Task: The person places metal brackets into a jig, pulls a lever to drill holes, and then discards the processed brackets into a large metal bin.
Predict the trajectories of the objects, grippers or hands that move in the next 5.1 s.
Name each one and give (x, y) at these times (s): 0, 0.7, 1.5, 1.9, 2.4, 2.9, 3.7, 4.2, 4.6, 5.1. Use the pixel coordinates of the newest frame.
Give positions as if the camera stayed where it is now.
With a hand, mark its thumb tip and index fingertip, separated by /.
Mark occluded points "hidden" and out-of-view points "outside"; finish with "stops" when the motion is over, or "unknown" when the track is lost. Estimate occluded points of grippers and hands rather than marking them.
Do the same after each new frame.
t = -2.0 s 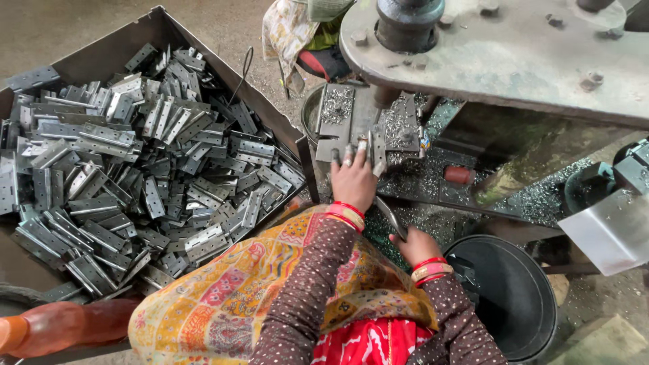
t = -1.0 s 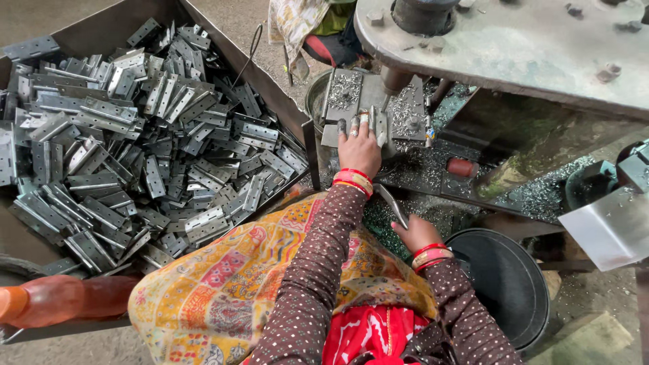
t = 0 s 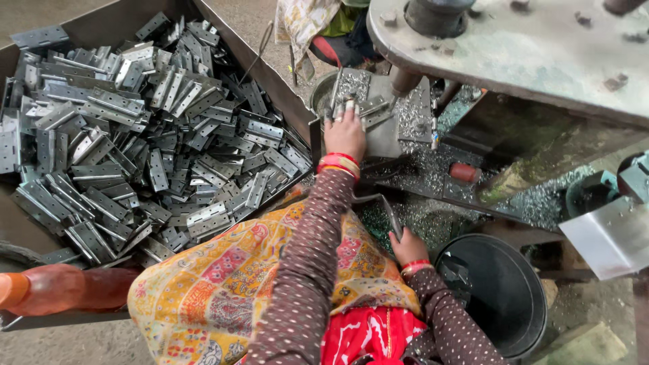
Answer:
metal lever handle: (392, 218) (397, 210) (395, 211) (397, 200) (396, 211) (396, 205) (392, 209) (399, 201) (396, 208) (397, 211)
steel hinge bracket: (371, 114) (377, 123) (381, 112) (382, 113) (382, 112) (380, 105) (379, 98) (381, 100) (378, 94) (381, 88)
left hand: (365, 120)/(360, 111) (369, 142)/(367, 136) (378, 135)/(376, 133) (376, 132)/(375, 134) (378, 135)/(376, 136) (376, 127)/(375, 125) (372, 119)/(372, 119) (376, 127)/(375, 127) (376, 118)/(374, 122) (375, 117)/(376, 118)
right hand: (390, 233)/(401, 235) (394, 227)/(413, 231) (391, 228)/(405, 233) (396, 218)/(415, 222) (394, 227)/(406, 231) (394, 223)/(409, 228) (389, 226)/(402, 228) (399, 222)/(417, 224) (394, 226)/(406, 227) (394, 225)/(406, 227)

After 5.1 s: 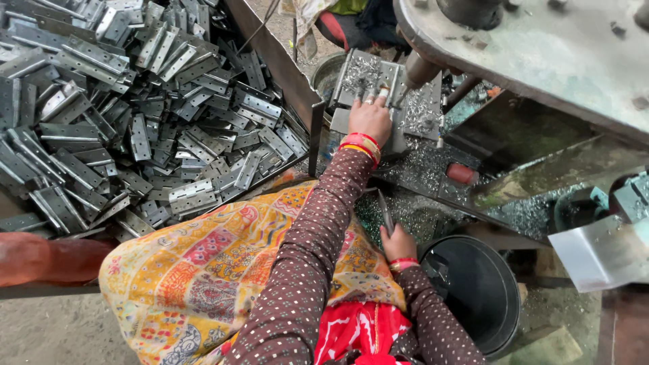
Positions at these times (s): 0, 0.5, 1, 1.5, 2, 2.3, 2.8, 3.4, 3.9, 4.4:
metal lever handle: (386, 214) (394, 198) (403, 200) (405, 202) (394, 203) (397, 201) (390, 202) (390, 208) (386, 211) (381, 215)
steel hinge bracket: hidden hidden hidden (85, 161) (185, 162) (246, 159) (389, 125) (388, 114) (389, 114) (388, 105)
left hand: (383, 115)/(382, 117) (281, 153)/(279, 144) (125, 160)/(82, 151) (101, 148)/(92, 146) (177, 167)/(179, 158) (247, 167)/(252, 151) (390, 160)/(401, 145) (379, 142)/(377, 136) (379, 138)/(378, 135) (380, 130)/(377, 128)
right hand: (382, 228)/(393, 231) (390, 219)/(407, 227) (395, 220)/(412, 227) (396, 222)/(413, 227) (390, 222)/(406, 229) (394, 220)/(411, 221) (387, 221)/(404, 226) (385, 225)/(399, 230) (381, 228)/(396, 234) (377, 229)/(388, 234)

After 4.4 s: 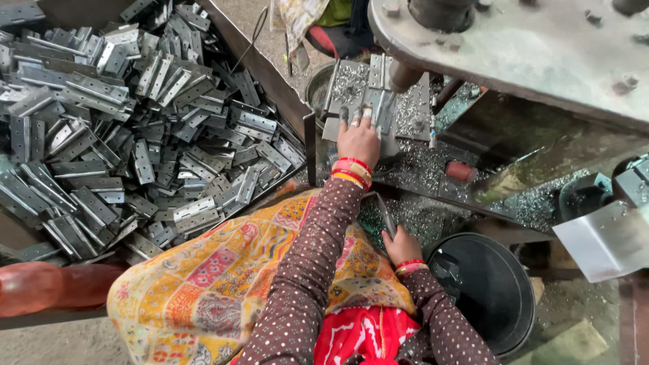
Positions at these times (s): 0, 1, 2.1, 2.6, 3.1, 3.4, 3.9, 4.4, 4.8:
steel hinge bracket: (379, 108) (381, 99) (385, 90) (382, 87) (397, 150) (390, 116) (385, 136) (380, 112) (379, 124)
left hand: (374, 134)/(370, 132) (372, 123)/(372, 125) (376, 119)/(374, 123) (374, 116)/(374, 117) (387, 167)/(387, 159) (395, 132)/(392, 129) (384, 162)/(374, 144) (378, 138)/(371, 128) (375, 148)/(369, 145)

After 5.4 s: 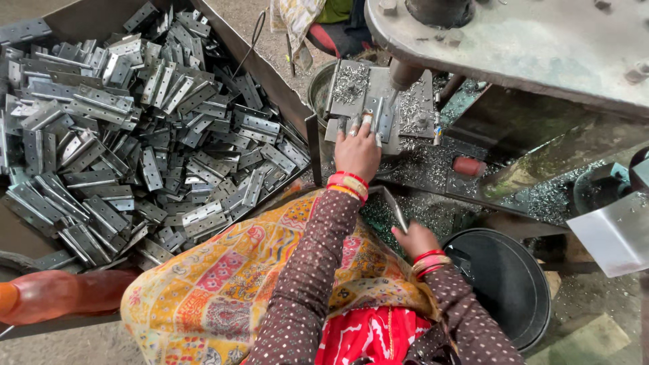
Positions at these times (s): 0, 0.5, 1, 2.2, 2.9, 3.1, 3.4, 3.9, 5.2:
metal lever handle: (396, 211) (393, 216) (396, 213) (403, 200) (419, 217) (425, 217) (418, 206) (409, 205) (406, 206)
steel hinge bracket: (378, 117) (381, 108) (382, 97) (394, 90) stops
steel hinge bracket: hidden hidden hidden hidden (110, 202) (117, 203) (166, 169) (387, 134) (396, 114)
left hand: (377, 142)/(371, 138) (375, 137)/(371, 138) (375, 125)/(373, 126) (345, 158)/(339, 156) (139, 205)/(118, 200) (140, 202)/(121, 199) (176, 174)/(168, 162) (392, 174)/(397, 146) (384, 139)/(383, 134)
right hand: (393, 228)/(408, 231) (390, 231)/(400, 233) (393, 229)/(405, 230) (400, 225)/(419, 229) (398, 224)/(419, 230) (399, 225)/(422, 231) (411, 223)/(432, 227) (407, 226)/(424, 229) (405, 226)/(422, 229)

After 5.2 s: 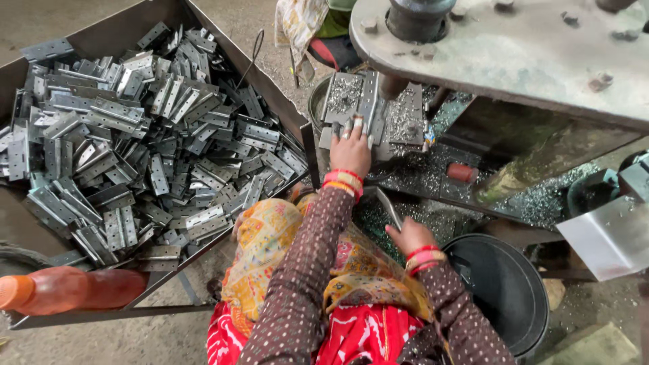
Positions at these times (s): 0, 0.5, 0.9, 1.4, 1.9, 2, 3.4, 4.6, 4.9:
metal lever handle: (389, 210) (384, 217) (382, 216) (386, 211) (387, 213) (387, 208) (384, 210) (383, 221) (389, 214)
steel hinge bracket: (372, 120) (373, 116) (370, 105) (368, 101) (368, 97) (369, 111) (363, 130) (366, 119) (368, 118)
left hand: (363, 143)/(362, 139) (366, 142)/(362, 139) (362, 130)/(361, 129) (363, 132)/(363, 132) (365, 131)/(364, 133) (366, 143)/(364, 147) (362, 156)/(357, 150) (364, 144)/(360, 142) (362, 143)/(360, 140)
right hand: (388, 229)/(405, 232) (384, 234)/(396, 235) (382, 233)/(393, 235) (385, 230)/(401, 235) (385, 231)/(401, 236) (384, 227)/(402, 233) (381, 227)/(399, 232) (380, 233)/(392, 235) (388, 231)/(405, 233)

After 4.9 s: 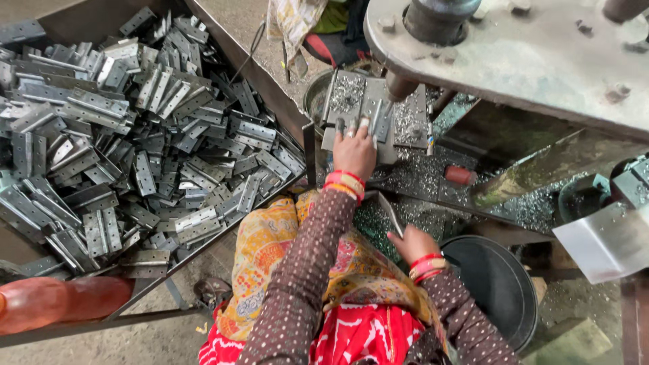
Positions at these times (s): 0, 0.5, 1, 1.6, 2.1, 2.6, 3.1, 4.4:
metal lever handle: (391, 216) (389, 215) (387, 219) (384, 223) (403, 202) (413, 198) (424, 193) (411, 210)
steel hinge bracket: (378, 120) (374, 108) (376, 106) (375, 97) (392, 96) stops
steel hinge bracket: hidden hidden hidden hidden hidden (122, 227) (159, 234) (398, 126)
left hand: (371, 145)/(368, 142) (370, 134)/(365, 136) (368, 135)/(366, 136) (371, 130)/(369, 132) (249, 192)/(239, 183) (147, 234)/(127, 225) (163, 255)/(152, 244) (396, 149)/(390, 144)
right hand: (391, 233)/(407, 235) (388, 234)/(403, 237) (386, 238)/(397, 239) (383, 232)/(395, 236) (403, 226)/(423, 233) unknown

